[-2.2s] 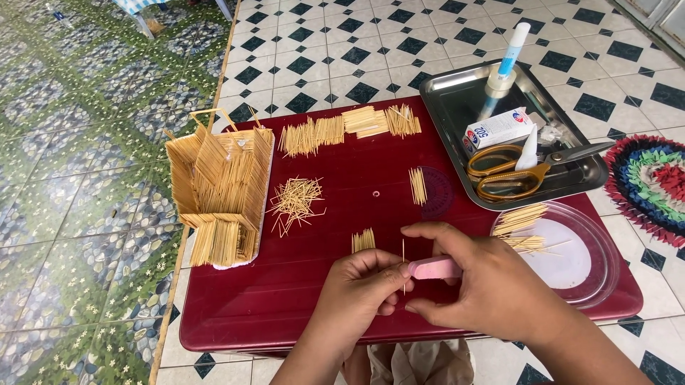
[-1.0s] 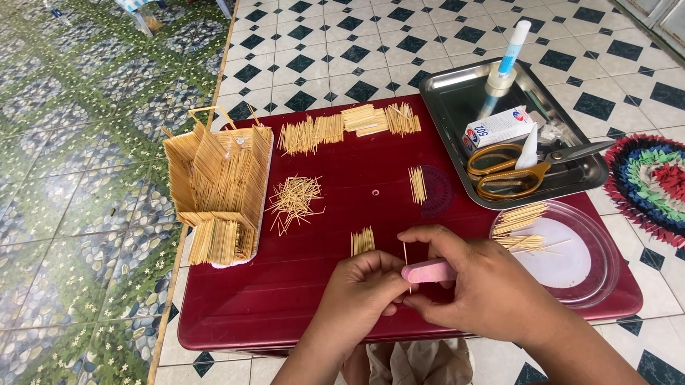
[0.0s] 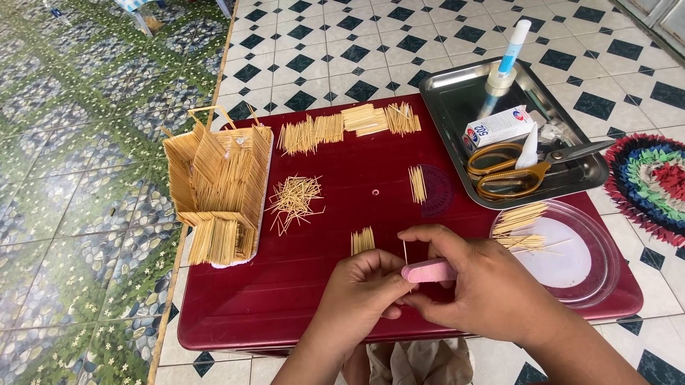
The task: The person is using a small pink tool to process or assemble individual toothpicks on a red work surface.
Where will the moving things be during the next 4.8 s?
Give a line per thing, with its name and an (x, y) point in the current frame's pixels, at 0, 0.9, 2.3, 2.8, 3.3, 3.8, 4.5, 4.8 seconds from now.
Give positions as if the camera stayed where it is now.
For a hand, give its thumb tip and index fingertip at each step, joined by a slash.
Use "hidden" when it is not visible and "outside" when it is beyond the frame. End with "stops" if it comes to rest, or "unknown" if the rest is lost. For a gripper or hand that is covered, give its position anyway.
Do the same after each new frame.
small pink nail file: (428, 272) (429, 271) (451, 250) (547, 201) (536, 217) (541, 215) (459, 229) (452, 231)
wooden toothpick: (408, 266) (408, 266) (347, 248) hidden hidden hidden hidden hidden
wooden toothpick: hidden hidden hidden hidden hidden hidden (424, 253) (408, 256)
left hand: (417, 275)/(412, 274) (411, 270)/(419, 270) (348, 258)/(350, 256) (353, 260)/(358, 257) (361, 248)/(366, 247) (367, 242)/(372, 250) (424, 273)/(419, 257) (411, 269)/(412, 263)
right hand: (416, 304)/(403, 239) (414, 301)/(402, 239) (433, 269)/(429, 210) (529, 204)/(564, 235) (525, 225)/(521, 220) (528, 210)/(541, 228) (428, 249)/(425, 247) (423, 245)/(415, 246)

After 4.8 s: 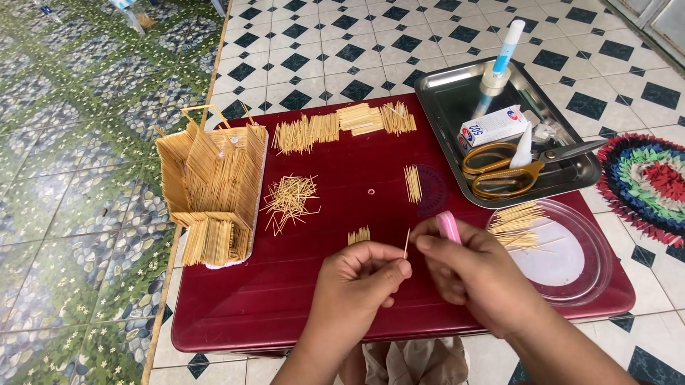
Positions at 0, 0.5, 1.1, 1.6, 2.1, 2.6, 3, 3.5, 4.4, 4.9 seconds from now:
small pink nail file: (448, 228) (422, 250) (427, 255) (429, 235) (440, 228) (418, 264) (425, 255) (429, 259) (426, 261) (430, 240)
wooden toothpick: (406, 252) (409, 250) (407, 260) (406, 260) (405, 259) (382, 249) (391, 259) (406, 264) (406, 268) (407, 270)
left hand: (409, 266)/(409, 260) (411, 269)/(413, 258) (409, 271)/(413, 272) (405, 269)/(415, 267) (407, 268)/(409, 266) (389, 249)/(388, 254) (396, 257)/(395, 255) (411, 263)/(412, 269) (414, 275)/(412, 273) (412, 277)/(410, 274)
right hand: (420, 242)/(412, 243) (421, 255)/(405, 262) (422, 263)/(410, 264) (421, 243)/(427, 254) (436, 236)/(429, 227) (411, 276)/(400, 264) (420, 263)/(402, 257) (422, 265)/(405, 270) (421, 271)/(407, 264) (423, 250)/(422, 253)

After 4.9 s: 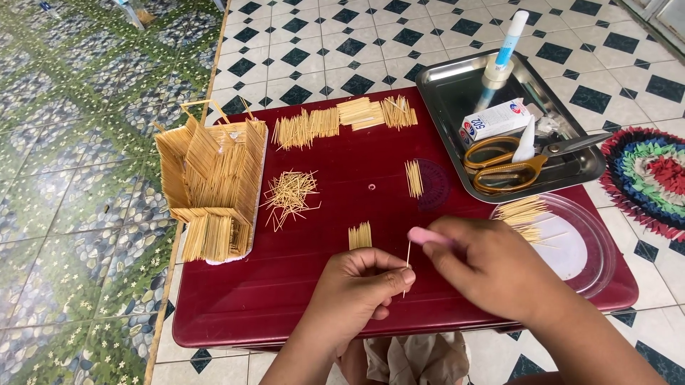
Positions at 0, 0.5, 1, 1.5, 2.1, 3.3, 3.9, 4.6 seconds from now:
small pink nail file: (430, 238) (438, 253) (433, 261) (431, 259) (432, 258) (432, 264) (457, 238) (456, 239)
left hand: (412, 276)/(410, 273) (408, 265)/(409, 268) (413, 268)/(414, 270) (411, 266)/(411, 272) (410, 266)/(411, 272) (414, 264)/(416, 271) (402, 254)/(402, 259) (404, 257)/(398, 265)
right hand: (423, 249)/(422, 252) (414, 306)/(404, 221) (409, 305)/(398, 238) (415, 305)/(407, 240) (414, 306)/(408, 242) (406, 303)/(398, 240) (432, 259)/(428, 214) (431, 256)/(426, 216)

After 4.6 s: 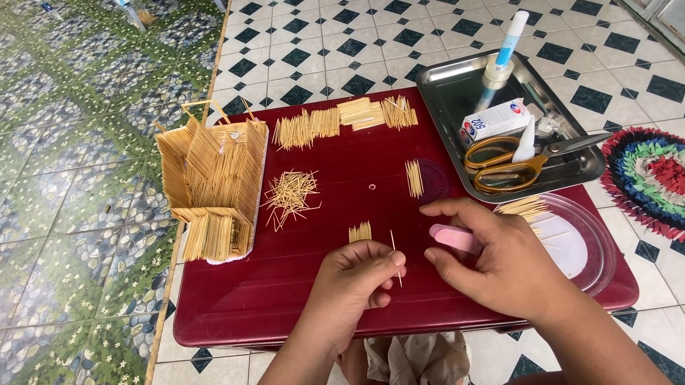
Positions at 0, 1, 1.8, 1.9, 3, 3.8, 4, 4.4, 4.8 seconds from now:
small pink nail file: (455, 237) (434, 261) stops
left hand: (403, 255)/(398, 263) (412, 266)/(411, 273) (414, 267)/(409, 275) (413, 266)/(409, 275) (416, 275)/(410, 279) stops
right hand: (430, 254)/(425, 214) (408, 302)/(398, 235) stops

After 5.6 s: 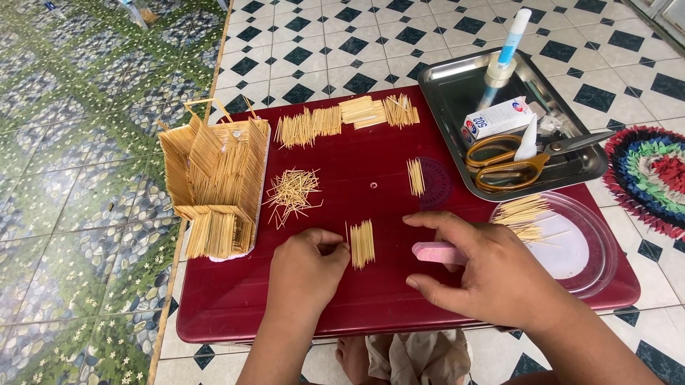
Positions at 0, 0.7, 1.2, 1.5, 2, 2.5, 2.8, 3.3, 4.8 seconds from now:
small pink nail file: (439, 252) (462, 233) (530, 216) (527, 212) (522, 201) (439, 231) (424, 241) (439, 225) (440, 231)
wooden toothpick: hidden hidden hidden hidden hidden (410, 249) (398, 248) (406, 255) (409, 263)
left hand: (343, 248)/(344, 246) (350, 253)/(353, 252) (356, 241)/(361, 244) (359, 244)/(366, 247) (369, 245)/(376, 248) (418, 267)/(417, 260) (403, 260)/(407, 264) (411, 269)/(410, 269) (415, 275)/(409, 275)
right hand: (413, 283)/(409, 221) (443, 245)/(433, 207) (516, 221)/(516, 213) (521, 218)/(524, 216) (502, 214)/(506, 223) (412, 245)/(409, 247) (426, 242)/(429, 265) (430, 228)/(445, 250) (426, 244)/(449, 264)

